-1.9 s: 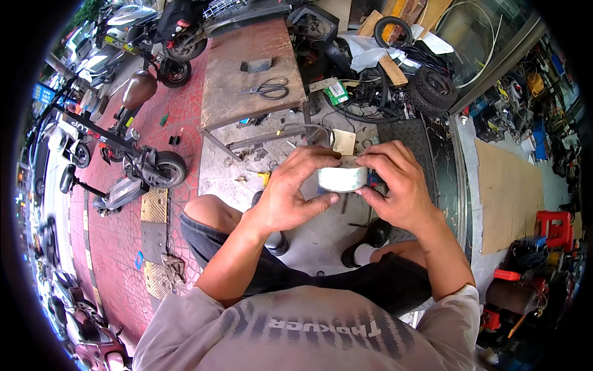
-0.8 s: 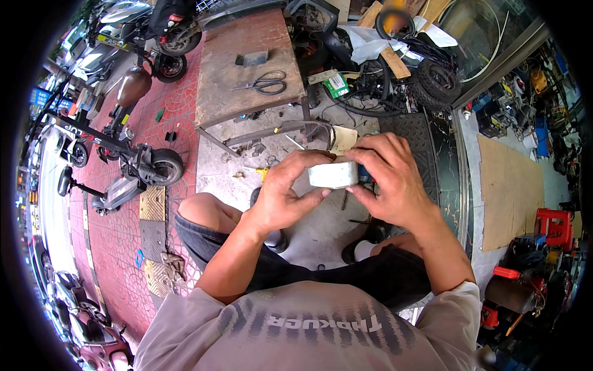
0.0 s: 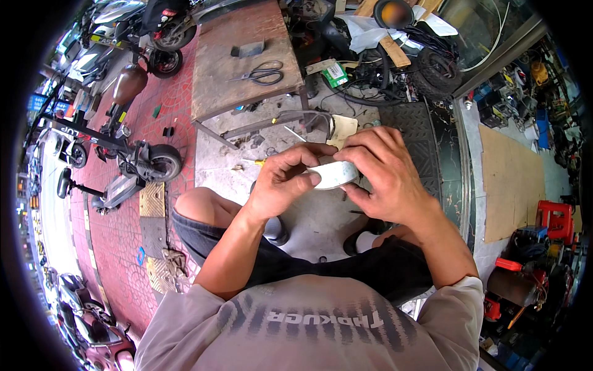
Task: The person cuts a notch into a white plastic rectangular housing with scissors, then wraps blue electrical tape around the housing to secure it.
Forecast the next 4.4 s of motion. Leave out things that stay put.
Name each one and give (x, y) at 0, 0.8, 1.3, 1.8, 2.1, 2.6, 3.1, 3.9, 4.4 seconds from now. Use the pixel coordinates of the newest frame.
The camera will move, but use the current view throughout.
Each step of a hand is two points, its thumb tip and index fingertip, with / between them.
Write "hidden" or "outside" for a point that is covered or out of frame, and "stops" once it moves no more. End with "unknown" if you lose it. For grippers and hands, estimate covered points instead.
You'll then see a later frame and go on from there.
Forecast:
roll of clear tape: (334, 173) (337, 177) (340, 175) (338, 182) (341, 177) (346, 176) (346, 178) (345, 181) (345, 182)
left hand: (316, 180)/(319, 172) (321, 183)/(322, 179) (314, 184)/(323, 177) (324, 194)/(335, 187) (324, 192)/(336, 187) (324, 190)/(339, 179) (330, 195)/(342, 187) (330, 197)/(345, 189) (331, 197)/(347, 187)
right hand: (352, 184)/(346, 157) (354, 188)/(347, 163) (356, 185)/(350, 161) (350, 190)/(342, 171) (353, 187)/(344, 163) (368, 180)/(356, 156) (362, 181)/(352, 159) (357, 188)/(349, 167) (357, 187)/(348, 169)

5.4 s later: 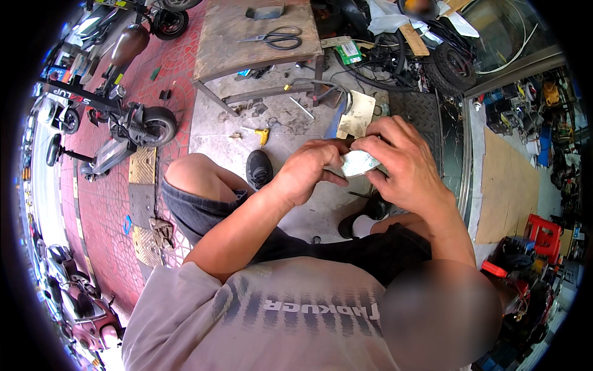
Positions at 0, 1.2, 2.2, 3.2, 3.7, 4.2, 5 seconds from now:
roll of clear tape: (359, 162) (356, 165) (356, 165) (375, 181) (375, 185) (377, 192) (378, 192)
left hand: (338, 160)/(356, 155) (339, 156)/(347, 162) (338, 158)/(351, 157) (338, 158)/(338, 157) (349, 177)/(353, 170) (346, 181)/(349, 176) (346, 184)/(343, 174)
right hand: (373, 169)/(364, 150) (369, 169)/(362, 154) (369, 171)/(363, 152) (381, 189)/(378, 161) (380, 194)/(377, 167) (380, 200)/(376, 171) (379, 186)/(377, 164)

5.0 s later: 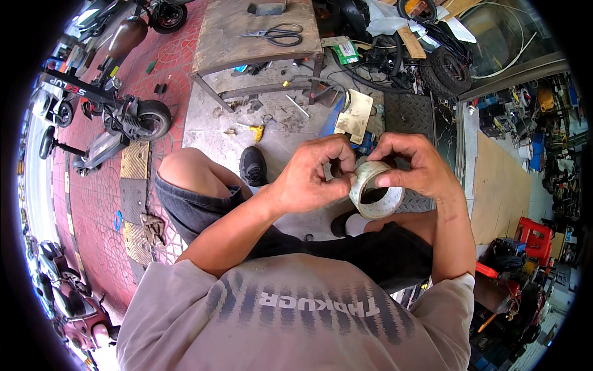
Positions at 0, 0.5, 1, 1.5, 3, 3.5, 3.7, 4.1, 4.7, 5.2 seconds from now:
roll of clear tape: (376, 189) (363, 166) (341, 160) (371, 152) stops
left hand: (345, 180)/(342, 170) (327, 140)/(318, 134) (318, 123)/(320, 127) (315, 120)/(319, 122) (315, 133)/(317, 133) stops
right hand: (377, 183)/(375, 161) (365, 152)/(361, 160) (341, 194)/(351, 167) (373, 169)/(386, 165) (371, 145)/(389, 155) stops

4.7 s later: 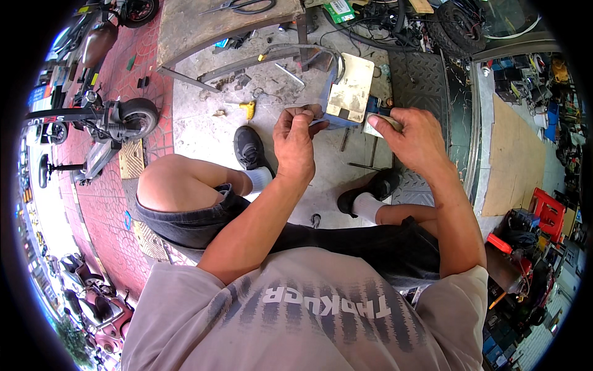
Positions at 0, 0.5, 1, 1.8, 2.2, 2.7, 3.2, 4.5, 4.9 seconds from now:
roll of clear tape: (379, 126) (379, 127) (378, 127) (375, 127) (375, 128) (374, 126) (373, 133) stops
left hand: (304, 113)/(310, 114) (304, 112)/(309, 112) (304, 112)/(309, 112) (303, 94)/(310, 107) (313, 104)/(308, 111) (314, 107)/(313, 112) (315, 106)/(312, 111) stops
right hand: (372, 120)/(396, 130) (372, 122)/(396, 130) (370, 122)/(395, 134) (362, 116)/(383, 127) (361, 116)/(386, 128) (364, 114)/(384, 123) (357, 115)/(372, 119) (357, 117)/(382, 129) (359, 117)/(379, 127)

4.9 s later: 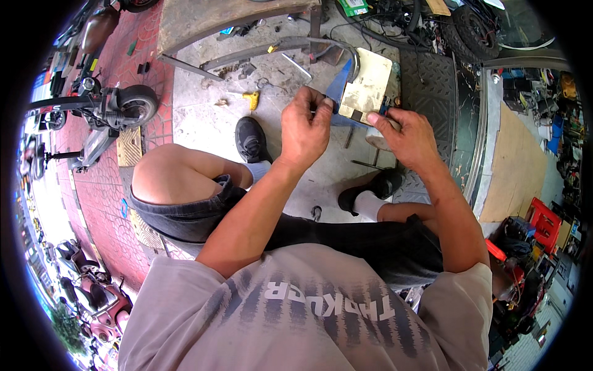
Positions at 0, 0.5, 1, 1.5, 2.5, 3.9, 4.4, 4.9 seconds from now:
left hand: (328, 102)/(321, 106) (328, 100)/(320, 105) (330, 100)/(321, 103) (330, 101)/(322, 104) (324, 99)/(317, 104) (332, 101)/(327, 104) (338, 105)/(332, 106) (340, 102)/(342, 105)
right hand: (370, 119)/(388, 129) (367, 117)/(385, 129) (368, 117)/(386, 131) (368, 116)/(389, 130) (362, 115)/(379, 127) (381, 121)/(350, 111) stops

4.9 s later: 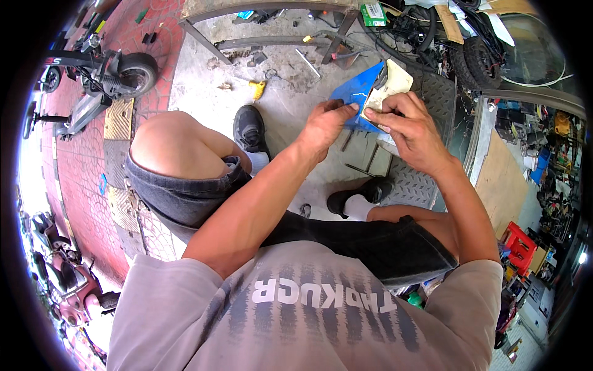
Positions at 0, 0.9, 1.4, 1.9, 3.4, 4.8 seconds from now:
roll of clear tape: (390, 143) (388, 142) (386, 137) (385, 135) (380, 144) (377, 143)
left hand: (356, 105)/(354, 108) (334, 101)/(332, 98) (356, 151)/(381, 129) (373, 115)/(387, 114) (375, 122)/(384, 120) (377, 120)/(396, 82)
right hand: (389, 127)/(368, 113) (382, 121)/(367, 110) (380, 117)/(401, 90) (383, 115)/(396, 97) (372, 128)/(369, 134) (373, 132)/(372, 136)

